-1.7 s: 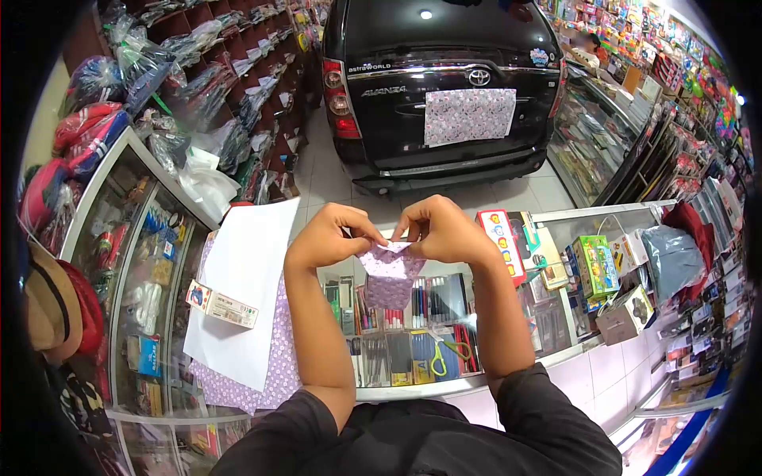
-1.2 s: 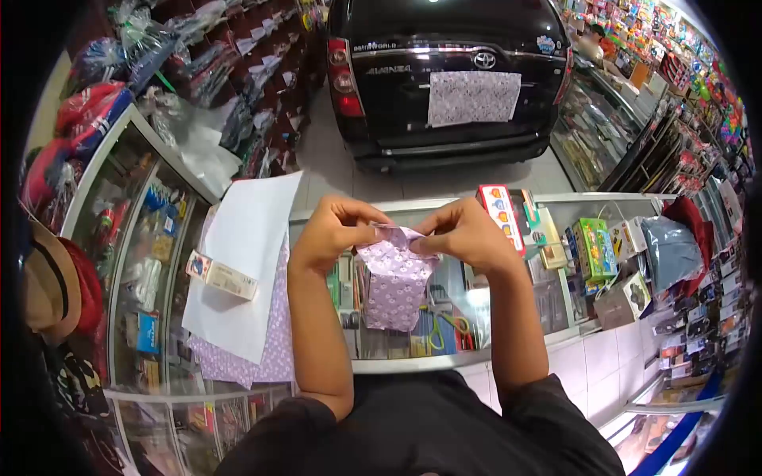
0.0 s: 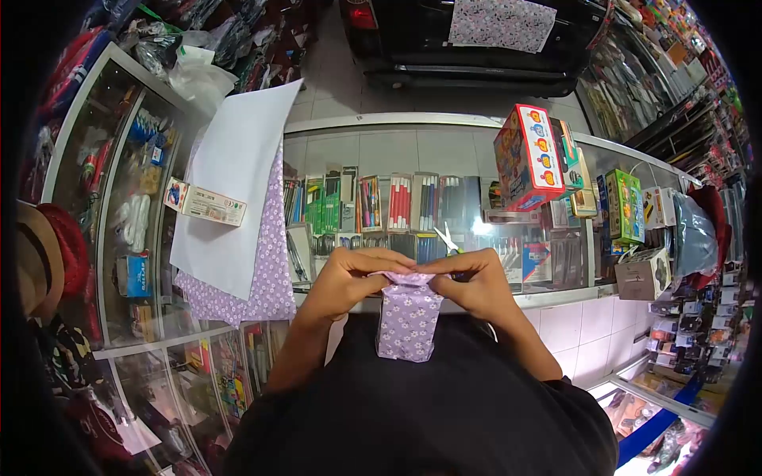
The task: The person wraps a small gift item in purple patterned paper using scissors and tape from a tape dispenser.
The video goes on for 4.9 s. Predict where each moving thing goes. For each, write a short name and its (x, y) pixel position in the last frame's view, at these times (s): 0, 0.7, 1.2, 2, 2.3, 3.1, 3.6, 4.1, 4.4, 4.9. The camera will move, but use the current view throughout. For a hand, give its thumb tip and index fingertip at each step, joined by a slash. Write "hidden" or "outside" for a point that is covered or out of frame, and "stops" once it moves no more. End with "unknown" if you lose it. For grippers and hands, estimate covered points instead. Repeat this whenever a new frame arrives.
small box wrapped in purple floral paper: (407, 317) (409, 316) (408, 320) (417, 317) (419, 315) (425, 316) (431, 322) (439, 318) (443, 317) (440, 301)
left hand: (392, 280)/(409, 265) (393, 316)/(402, 308) (404, 317)/(414, 294) (399, 290)/(404, 263) (402, 283)/(407, 264) (424, 306)/(422, 276) (434, 305)/(437, 266) (444, 309)/(449, 261) (439, 301)/(449, 261) (433, 293)/(432, 241)
right hand: (436, 282)/(421, 271) (428, 320)/(423, 271) (430, 334)/(432, 298) (435, 289)/(448, 290) (433, 283)/(435, 260) (443, 271)/(448, 262) (460, 288)/(449, 261) (463, 261)/(458, 247) (460, 268)/(461, 256) (459, 251)/(457, 245)

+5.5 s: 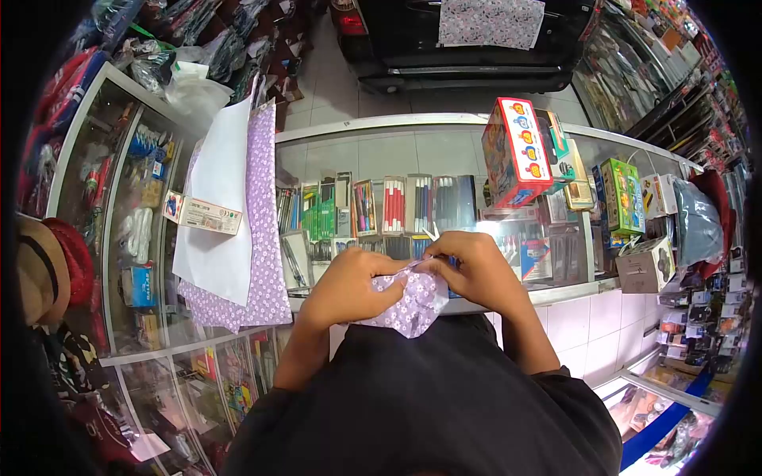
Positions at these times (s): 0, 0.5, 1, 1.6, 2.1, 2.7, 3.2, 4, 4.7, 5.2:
small box wrapped in purple floral paper: (405, 301) (407, 275) (406, 271) (416, 283) (416, 285) (416, 292) (408, 300) (406, 308) (405, 308) (413, 314)
left hand: (400, 280)/(405, 273) (389, 257)/(393, 239) (391, 250)/(393, 238) (397, 261)/(400, 254) (400, 264)/(402, 255) (399, 266)/(399, 263) (396, 271)/(403, 264) (390, 274)/(398, 263) (403, 306)/(402, 272) (403, 314)/(406, 290)
right hand: (425, 267)/(430, 259) (413, 272)/(432, 261) (422, 267)/(429, 268) (427, 270)/(435, 265) (430, 259)/(447, 253) (433, 251)/(438, 245) (442, 269)/(437, 252) (436, 274)/(410, 256) (437, 274)/(425, 269) (452, 289)/(423, 281)

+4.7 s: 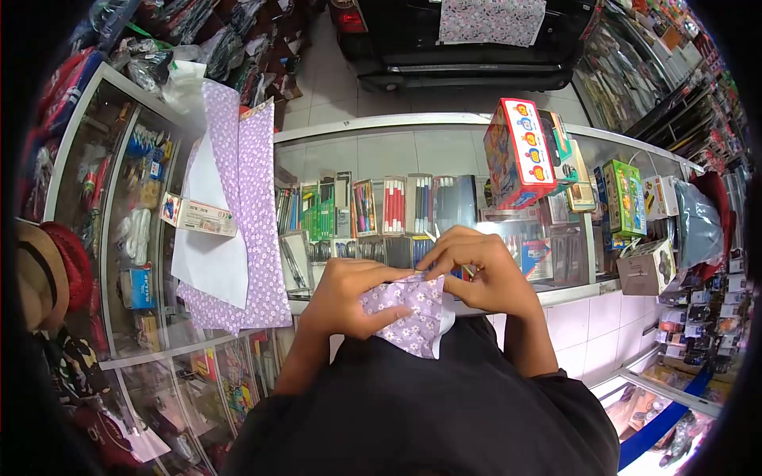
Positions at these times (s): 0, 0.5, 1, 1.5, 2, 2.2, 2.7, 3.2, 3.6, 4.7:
small box wrapped in purple floral paper: (407, 313) (415, 318) (413, 318) (417, 320) (418, 313) (420, 303) (386, 258) (367, 233) (366, 232) (383, 241)
left hand: (405, 310)/(404, 276) (405, 319)/(408, 294) (404, 346)/(411, 288) (403, 342)/(413, 293) (403, 339)/(408, 294) (406, 330)/(405, 287) (393, 294)/(348, 254) (393, 264)/(334, 236) (394, 261)/(336, 236) (367, 271)/(352, 259)
right hand: (440, 279)/(428, 274) (454, 293)/(426, 286) (459, 289)/(430, 285) (470, 292)/(435, 293) (457, 286)/(445, 260) (454, 274)/(454, 252) (455, 289)/(454, 265) (397, 303)/(404, 241) (394, 300)/(402, 245) (402, 279)/(409, 252)

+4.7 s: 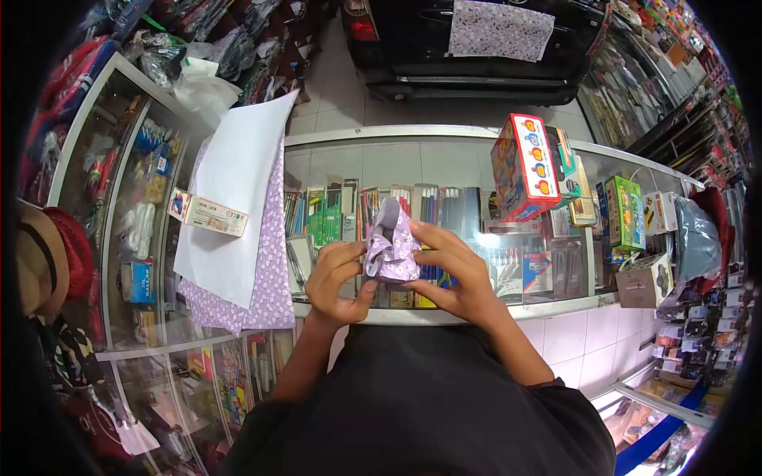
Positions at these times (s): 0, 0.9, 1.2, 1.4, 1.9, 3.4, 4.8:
small box wrapped in purple floral paper: (392, 248) (390, 255) (389, 257) (390, 252) (392, 249) (398, 250) (380, 268)
left hand: (375, 276)/(361, 264) (391, 285)/(379, 263) (392, 283)/(381, 266) (389, 277)/(380, 263) (388, 269)/(383, 251) (374, 240)/(373, 228) (377, 277)/(372, 268)
right hand: (409, 286)/(417, 259) (402, 294)/(405, 264) (399, 289)/(407, 264) (400, 284)/(403, 249) (405, 266)/(403, 237) (396, 280)/(411, 197) (401, 280)/(394, 267)

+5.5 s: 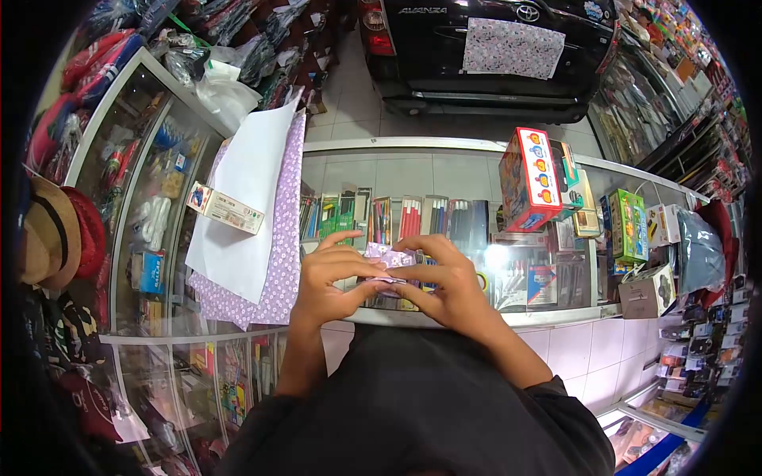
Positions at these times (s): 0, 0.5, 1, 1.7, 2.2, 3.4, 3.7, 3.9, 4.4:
small box wrapped in purple floral paper: (389, 267) (388, 269) (389, 264) (387, 263) (386, 259) (370, 256) (373, 253) (386, 260) (455, 303)
left hand: (384, 283)/(381, 274) (378, 281)/(371, 275) (386, 264)/(377, 264) (381, 254)/(374, 232) (376, 288)/(377, 267) (377, 286)/(370, 255) (366, 277)/(367, 253) (372, 276)/(371, 253) (441, 322)/(454, 303)
right hand: (398, 290)/(396, 271) (396, 280)/(398, 272) (396, 257)/(411, 242) (399, 278)/(405, 249) (392, 292)/(396, 260) (406, 282)/(390, 263) (463, 269)/(461, 256) (483, 281)/(484, 272) (543, 330)/(538, 331)

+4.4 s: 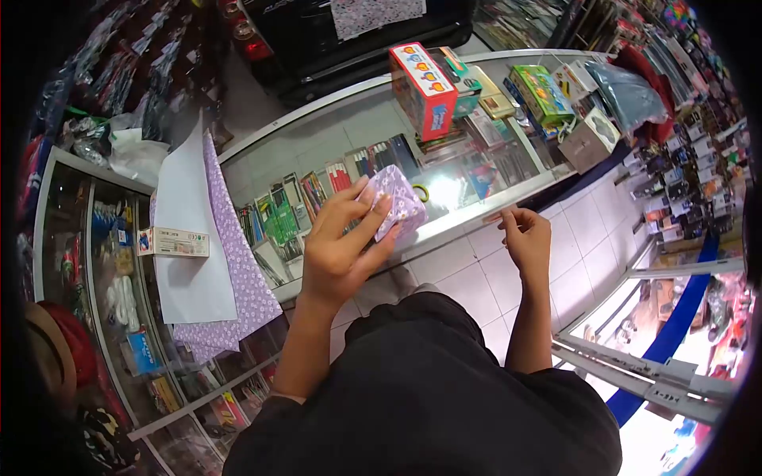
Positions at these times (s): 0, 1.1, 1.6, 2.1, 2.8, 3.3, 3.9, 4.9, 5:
small box wrapped in purple floral paper: (392, 202) (479, 197) (478, 197) (473, 195) (473, 195) (475, 193) stops
roll of clear tape: hidden (502, 232) (506, 240) (509, 236) (514, 238) (525, 232) (537, 211) (497, 237) (498, 237)
left hand: (391, 230)/(389, 200) (475, 209)/(481, 186) (475, 208)/(480, 187) (472, 207)/(471, 190) (469, 201)/(471, 187) (472, 210)/(477, 194) (472, 209)/(475, 177) (475, 215)/(473, 170) (475, 214)/(475, 171)
right hand: (504, 211)/(501, 216) (512, 218)/(505, 213) (520, 215)/(498, 211) (517, 206)/(502, 211) (519, 208)/(508, 213) (521, 203)/(512, 207) (534, 178)/(523, 187) (487, 202)/(479, 211) (485, 199)/(478, 209)

